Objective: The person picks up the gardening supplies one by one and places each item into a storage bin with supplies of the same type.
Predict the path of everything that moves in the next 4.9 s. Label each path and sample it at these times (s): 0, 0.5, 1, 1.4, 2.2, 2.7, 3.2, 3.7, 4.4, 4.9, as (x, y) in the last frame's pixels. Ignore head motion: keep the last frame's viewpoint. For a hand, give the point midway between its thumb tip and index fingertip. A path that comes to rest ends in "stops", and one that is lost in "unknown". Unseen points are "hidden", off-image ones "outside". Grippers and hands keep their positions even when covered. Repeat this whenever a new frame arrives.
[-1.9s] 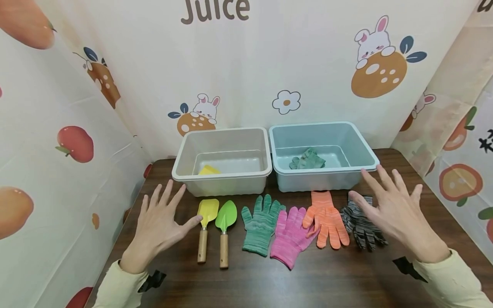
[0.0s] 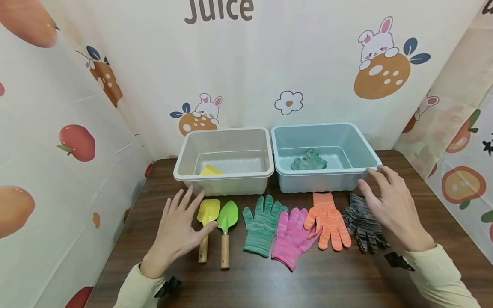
left hand: (208, 209) (219, 210) (227, 213) (235, 214) (251, 217) (259, 222) (265, 224) (267, 229) (268, 233) (267, 234)

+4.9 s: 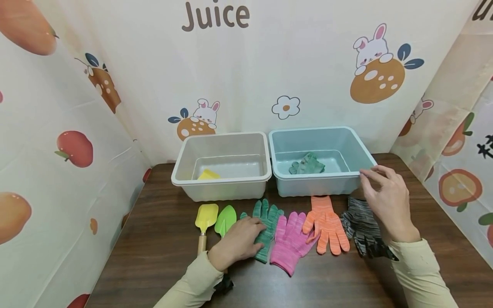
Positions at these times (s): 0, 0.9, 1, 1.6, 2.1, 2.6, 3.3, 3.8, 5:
green knit glove: (267, 229) (266, 226) (266, 225) (261, 225) (261, 225) (262, 224) (266, 221) (269, 214) (294, 204)
left hand: (265, 239) (263, 234) (263, 233) (261, 224) (262, 222) (262, 220) (265, 217) (268, 212) (290, 200)

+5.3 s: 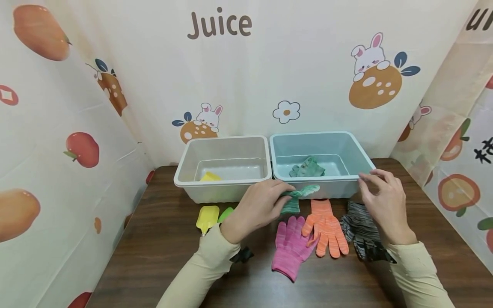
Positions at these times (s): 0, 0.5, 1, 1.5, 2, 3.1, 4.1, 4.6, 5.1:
green knit glove: (297, 197) (299, 193) (302, 185) (299, 177) (298, 166) (300, 160) (300, 159) (301, 160) (304, 168)
left hand: (293, 196) (296, 191) (299, 183) (298, 174) (298, 161) (300, 154) stops

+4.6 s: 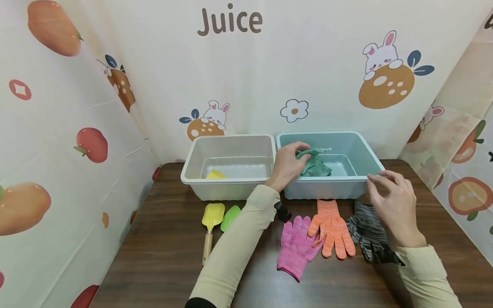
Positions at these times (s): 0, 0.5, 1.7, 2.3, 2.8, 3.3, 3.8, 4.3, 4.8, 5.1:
left hand: (312, 151) (311, 152) (309, 160) (308, 171) (309, 182) (306, 194) (305, 202) (306, 214) (307, 225) (306, 231)

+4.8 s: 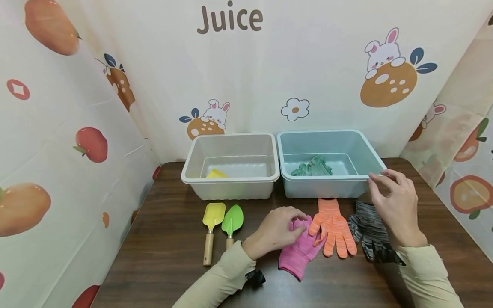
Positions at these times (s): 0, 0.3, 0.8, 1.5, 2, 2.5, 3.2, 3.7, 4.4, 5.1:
pink knit glove: (300, 246) (300, 246) (300, 246) (301, 247) (302, 247) (302, 248) (304, 246) (305, 244) (308, 240) (309, 233)
left hand: (308, 225) (307, 231) (308, 237) (306, 244) (307, 244) (304, 243) (307, 239) (307, 238) (313, 232) (313, 225)

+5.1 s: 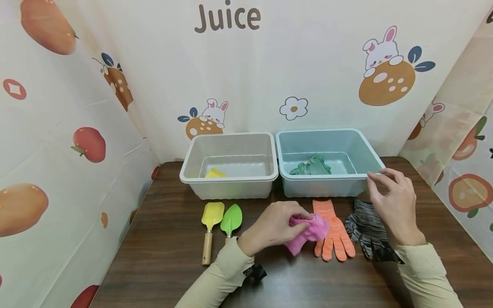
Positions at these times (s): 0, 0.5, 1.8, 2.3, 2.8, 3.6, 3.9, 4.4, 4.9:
pink knit glove: (307, 232) (307, 219) (311, 204) (312, 199) (312, 194) (312, 188) (312, 186) (306, 177) (304, 173)
left hand: (312, 224) (310, 212) (312, 195) (313, 190) (313, 186) (314, 180) (315, 178) (308, 166) (306, 162)

